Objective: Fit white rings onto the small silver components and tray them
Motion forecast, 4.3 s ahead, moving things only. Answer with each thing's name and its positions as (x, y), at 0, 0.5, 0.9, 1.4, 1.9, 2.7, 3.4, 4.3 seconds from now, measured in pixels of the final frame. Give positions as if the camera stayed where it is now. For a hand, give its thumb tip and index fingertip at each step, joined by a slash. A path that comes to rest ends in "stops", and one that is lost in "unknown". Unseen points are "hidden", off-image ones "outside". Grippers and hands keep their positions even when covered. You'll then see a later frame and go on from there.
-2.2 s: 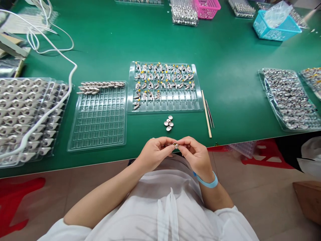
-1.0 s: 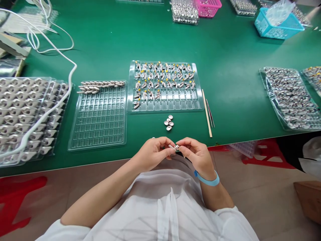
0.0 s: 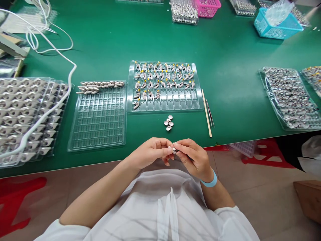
small silver component: (175, 151) (175, 155) (176, 157) (176, 157) (175, 153) (179, 150) stops
left hand: (177, 150)/(176, 153) (177, 154)/(176, 158) (177, 156)/(177, 159) (177, 155)/(175, 159) (177, 151)/(175, 156) (174, 152)/(176, 151) (174, 150)/(178, 147) (171, 149)/(178, 148)
right hand: (181, 154)/(175, 146) (180, 157)/(173, 152) (179, 159)/(174, 154) (179, 161)/(175, 155) (178, 158)/(174, 151) (179, 152)/(177, 149) (181, 151)/(177, 145) (180, 152)/(179, 147)

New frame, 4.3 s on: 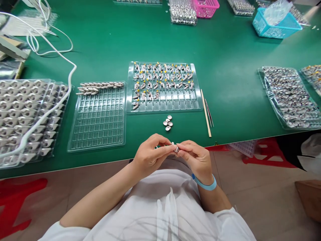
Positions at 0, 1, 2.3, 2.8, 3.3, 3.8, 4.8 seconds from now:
left hand: (169, 149)/(177, 148) (172, 154)/(178, 150) (171, 154)/(176, 150) (172, 155)/(177, 153) (170, 156)/(178, 152) (170, 156)/(178, 153) (169, 154)/(175, 151)
right hand: (179, 152)/(178, 146) (181, 150)/(177, 145) (179, 153)/(178, 147) (178, 155)/(177, 147) (178, 155)/(177, 149) (178, 156)/(179, 150) (176, 154)/(172, 149)

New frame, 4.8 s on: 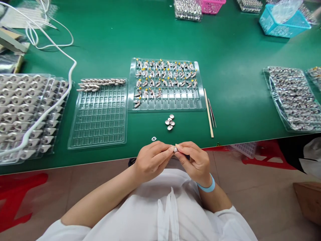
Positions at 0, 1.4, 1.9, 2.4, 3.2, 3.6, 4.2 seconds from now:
left hand: (171, 154)/(178, 151) (173, 148)/(176, 149) (172, 147)/(177, 146) (172, 148)/(176, 146) (171, 148)/(175, 147) (173, 150)/(176, 149) (174, 152)/(175, 151)
right hand: (178, 154)/(175, 150) (178, 149)/(175, 145) (177, 150)/(174, 146) (175, 148)/(174, 147) (177, 149)/(173, 148) (179, 151)/(173, 146) (178, 153)/(173, 144)

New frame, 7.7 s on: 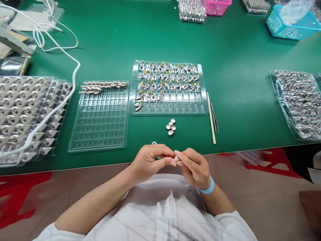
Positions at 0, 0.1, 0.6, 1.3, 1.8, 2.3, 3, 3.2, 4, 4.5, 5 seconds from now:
small silver component: (177, 159) (177, 159) (176, 161) (174, 164) (173, 167) (174, 163) (175, 166) (175, 169) (176, 170) (174, 164) (176, 156)
left hand: (176, 161)/(176, 163) (177, 160)/(177, 158) (178, 163)/(178, 161) (177, 168)/(177, 166) (175, 169)/(175, 166) (175, 169)/(178, 152) (175, 173)/(178, 158) (174, 175)/(179, 160) (174, 172)/(181, 162) (173, 165)/(180, 156) (175, 159)/(178, 143)
right hand: (181, 164)/(177, 153) (181, 163)/(177, 153) (180, 164)/(175, 154) (177, 168)/(171, 159) (176, 168)/(169, 160) (178, 168)/(171, 159) (178, 171)/(171, 164) (178, 174)/(172, 166) (180, 175)/(176, 164) (178, 169)/(175, 157) (180, 161)/(176, 150)

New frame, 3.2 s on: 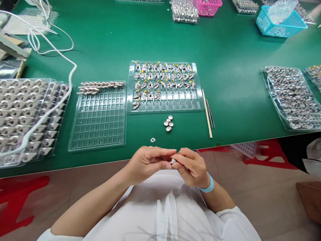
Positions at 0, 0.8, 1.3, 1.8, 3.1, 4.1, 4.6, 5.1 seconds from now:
small silver component: (173, 161) (175, 162) (173, 156) (174, 150) (175, 154) (177, 150) stops
left hand: (172, 167)/(177, 153) (173, 164)/(179, 155) (172, 158)/(178, 149) (173, 153)/(175, 138) (176, 154)/(176, 147) (173, 153)/(183, 150) stops
right hand: (177, 165)/(170, 159) (178, 166)/(174, 156) (177, 161)/(173, 150) (178, 154)/(174, 143) (178, 157)/(174, 149) (181, 155)/(176, 145) (181, 153)/(176, 143) (176, 154)/(171, 143)

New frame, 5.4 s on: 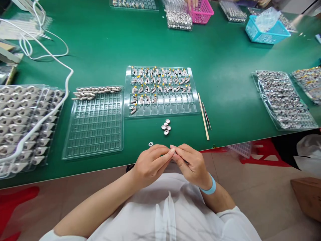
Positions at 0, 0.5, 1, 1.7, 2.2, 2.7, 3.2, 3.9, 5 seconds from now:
small silver component: (174, 154) (174, 154) (174, 157) (173, 162) (174, 166) (172, 165) (170, 159) (173, 158) (173, 153)
left hand: (169, 158)/(179, 153) (171, 156)/(172, 153) (171, 159)/(171, 162) (174, 164)/(172, 168) (176, 167)/(173, 173) (174, 165)/(173, 171) (173, 159)/(171, 164) (173, 161)/(169, 164) (172, 152)/(174, 158)
right hand: (176, 156)/(169, 147) (177, 158)/(171, 148) (177, 163)/(171, 149) (178, 168)/(171, 155) (178, 172)/(173, 159) (175, 171)/(170, 157) (173, 165)/(169, 152) (177, 163)/(170, 150) (177, 159)/(172, 145)

